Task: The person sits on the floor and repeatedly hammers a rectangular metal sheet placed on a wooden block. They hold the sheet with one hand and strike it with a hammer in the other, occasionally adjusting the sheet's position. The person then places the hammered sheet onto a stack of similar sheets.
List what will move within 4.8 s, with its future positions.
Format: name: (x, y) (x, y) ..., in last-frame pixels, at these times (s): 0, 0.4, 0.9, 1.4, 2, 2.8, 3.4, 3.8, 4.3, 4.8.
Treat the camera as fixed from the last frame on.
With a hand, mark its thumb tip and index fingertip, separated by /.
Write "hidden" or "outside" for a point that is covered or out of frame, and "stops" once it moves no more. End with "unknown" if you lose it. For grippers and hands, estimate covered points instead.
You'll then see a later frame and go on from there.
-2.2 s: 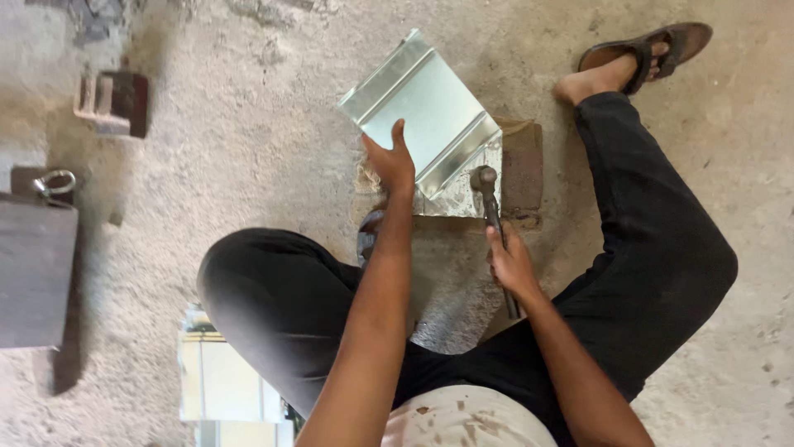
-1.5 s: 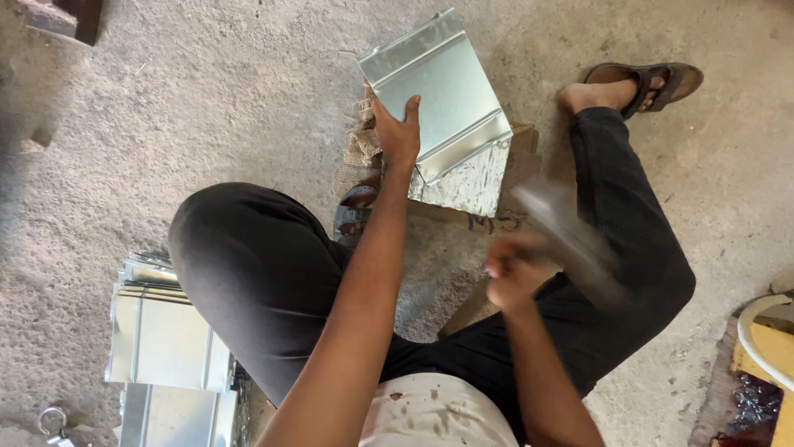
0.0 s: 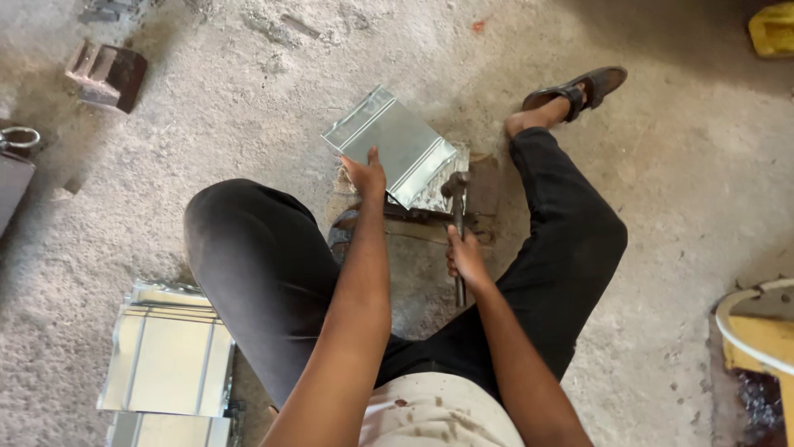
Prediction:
ribbed silver metal sheet: (390, 145) (387, 146) (385, 149) (398, 150) (392, 146) (411, 131) stops
dark steel hammer: (458, 216) (455, 213) (456, 212) (453, 209) (455, 217) (462, 207) (476, 186) (449, 200) (525, 211) (629, 255)
left hand: (375, 146)/(338, 153) (368, 145)/(341, 148) (367, 153)/(335, 155) (381, 166)/(355, 154) (368, 167)/(358, 159) (393, 131)/(367, 129) (394, 134)/(374, 130) (392, 134)/(372, 130) (391, 134)/(374, 133) (390, 137)/(367, 134)
right hand: (450, 227)/(454, 241) (452, 218)/(446, 230) (446, 219)/(449, 223) (444, 220)/(447, 222) (448, 226)/(451, 236) (464, 225)/(453, 235) (481, 203)/(469, 224) (446, 211)/(450, 227) (477, 208)/(473, 208) (581, 248)/(548, 221)

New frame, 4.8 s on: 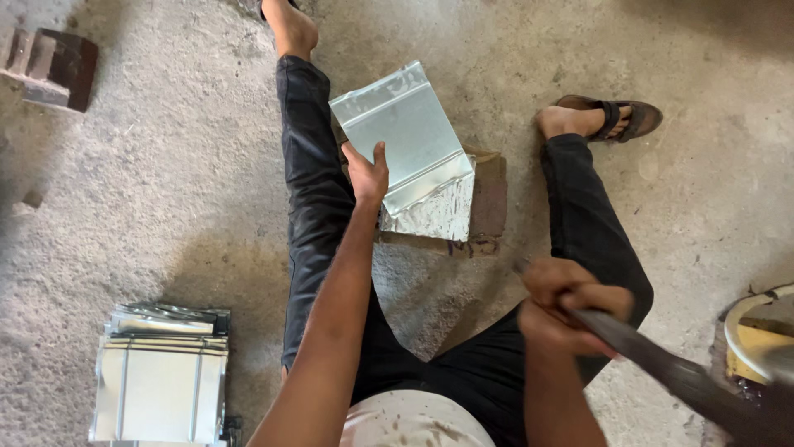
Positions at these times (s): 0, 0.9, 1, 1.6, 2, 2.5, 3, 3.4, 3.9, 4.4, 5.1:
ribbed silver metal sheet: (402, 138) (389, 144) (393, 151) (392, 152) (392, 148) (394, 149) (398, 148) (397, 149) (396, 147) stops
dark steel hammer: (670, 370) (480, 217) (568, 214) (554, 204) (495, 217) (612, 257) (704, 239) (499, 208) (475, 220) (504, 230) (479, 222)
left hand: (382, 143)/(355, 138) (371, 149)/(349, 147) (372, 152)/(350, 150) (371, 153)/(349, 153) (372, 152)/(350, 152) (374, 153)/(349, 150) (392, 157)/(354, 154) (391, 152)/(352, 148) stops
right hand: (611, 347)/(571, 301) (489, 248)/(474, 265) (559, 265)/(525, 265) (555, 240)/(527, 253) (497, 231)/(487, 246) (555, 274)/(537, 253) (631, 274)/(592, 259) (506, 239)/(492, 248) (488, 237)/(481, 256) (487, 258)/(488, 257) (487, 249)/(480, 263)

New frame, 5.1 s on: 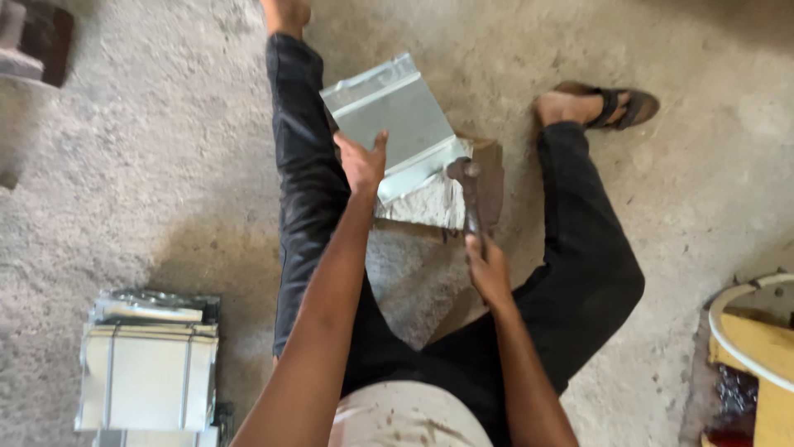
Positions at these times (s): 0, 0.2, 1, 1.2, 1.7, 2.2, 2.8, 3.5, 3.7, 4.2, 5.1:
dark steel hammer: (471, 211) (570, 199) (567, 252) (475, 211) (452, 226) (522, 256) (478, 233) (445, 220) (566, 213) (480, 206) (477, 248)
left hand: (385, 135)/(346, 132) (387, 135)/(351, 131) (396, 136)/(357, 132) (395, 135)/(358, 132) (395, 134)/(359, 133) (395, 139)/(359, 136) (395, 134)/(360, 132) stops
right hand: (480, 238)/(471, 252) (552, 240)/(528, 249) (511, 265)/(501, 256) (481, 244)/(466, 259) (464, 252)/(462, 270) (477, 275)/(473, 268) (464, 257)/(458, 262) (454, 253)/(446, 266) (542, 273)/(514, 265) (491, 253)/(474, 258) (446, 273)/(450, 266)

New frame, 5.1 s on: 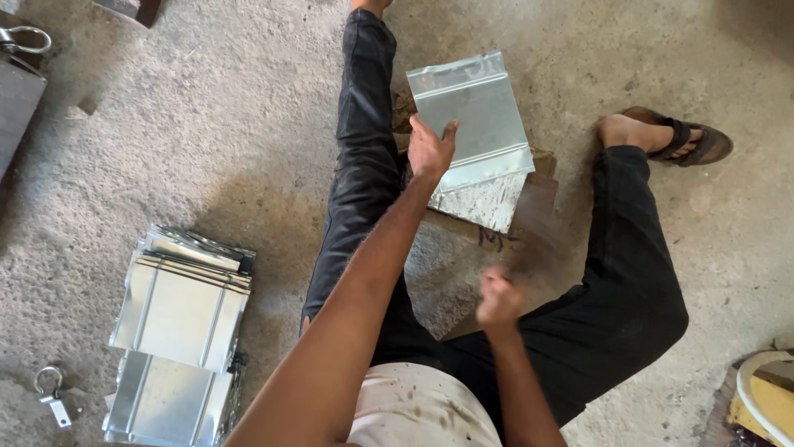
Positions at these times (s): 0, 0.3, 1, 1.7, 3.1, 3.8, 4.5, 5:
ribbed silver metal sheet: (470, 122) (470, 123) (460, 122) (446, 127) (480, 151) (471, 135) (483, 120) (485, 120)
dark steel hammer: (521, 255) (497, 232) (523, 210) (533, 242) (522, 252) (499, 226) (518, 225) (493, 232)
left hand: (456, 124)/(423, 118) (455, 123)/(423, 117) (448, 126)/(417, 119) (430, 144)/(394, 133) (443, 167)/(404, 155) (447, 118)/(415, 120) (467, 109)/(436, 102) (468, 107)/(440, 99)
right hand: (485, 273)/(488, 268) (508, 275)/(491, 282) (524, 243)/(507, 261) (530, 263)/(511, 274) (505, 273)/(498, 275) (492, 255)/(492, 251) (510, 254)/(497, 257) (494, 261)/(487, 273)

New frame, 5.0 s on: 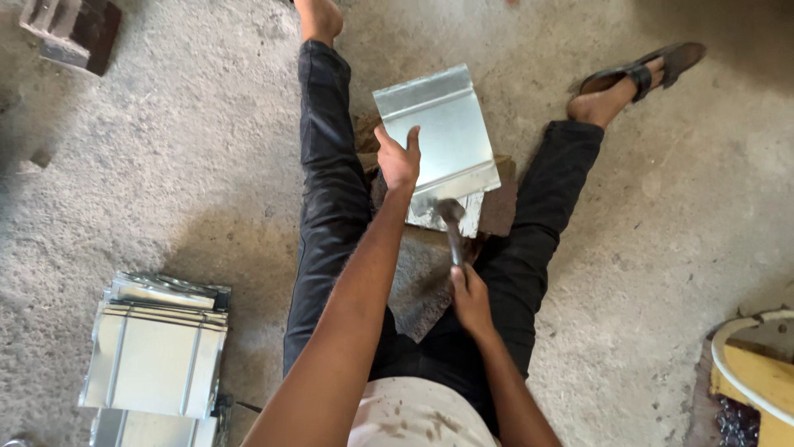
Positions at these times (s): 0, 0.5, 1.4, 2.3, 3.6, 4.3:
ribbed silver metal sheet: (435, 139) (436, 141) (435, 147) (429, 148) (411, 146) (410, 146)
dark steel hammer: (455, 242) (587, 327) (490, 240) (742, 390) (726, 281) (529, 213)
left hand: (418, 128)/(391, 124) (417, 129)/(390, 125) (409, 134)/(383, 132) (402, 136)/(379, 134) (381, 136)/(362, 137) (394, 142)/(356, 131)
right hand: (460, 270)/(455, 282) (529, 294)/(514, 280) (505, 273)/(492, 290) (682, 381)/(639, 330) (648, 316)/(608, 293) (510, 237)/(502, 245)

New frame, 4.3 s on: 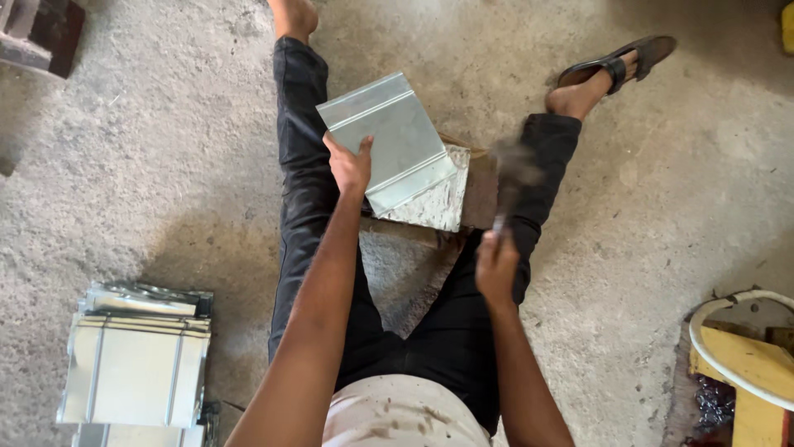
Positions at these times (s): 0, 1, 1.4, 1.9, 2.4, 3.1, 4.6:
ribbed silver metal sheet: (386, 144) (387, 149) (398, 140) (398, 142) (398, 147) (408, 143) (405, 146)
dark steel hammer: (505, 207) (489, 211) (491, 222) (556, 247) (614, 258) (500, 236) (572, 211)
left hand: (370, 140)/(331, 130) (378, 143)/(333, 133) (384, 140)/(344, 130) (383, 142)/(346, 132) (383, 145)/(345, 134) (392, 142)/(354, 129) (390, 146)/(352, 132)
right hand: (487, 232)/(480, 240) (494, 237)/(483, 255) (489, 245)/(481, 256) (525, 266)/(507, 259) (557, 281)/(531, 272) (485, 261)/(477, 267) (542, 261)/(517, 267)

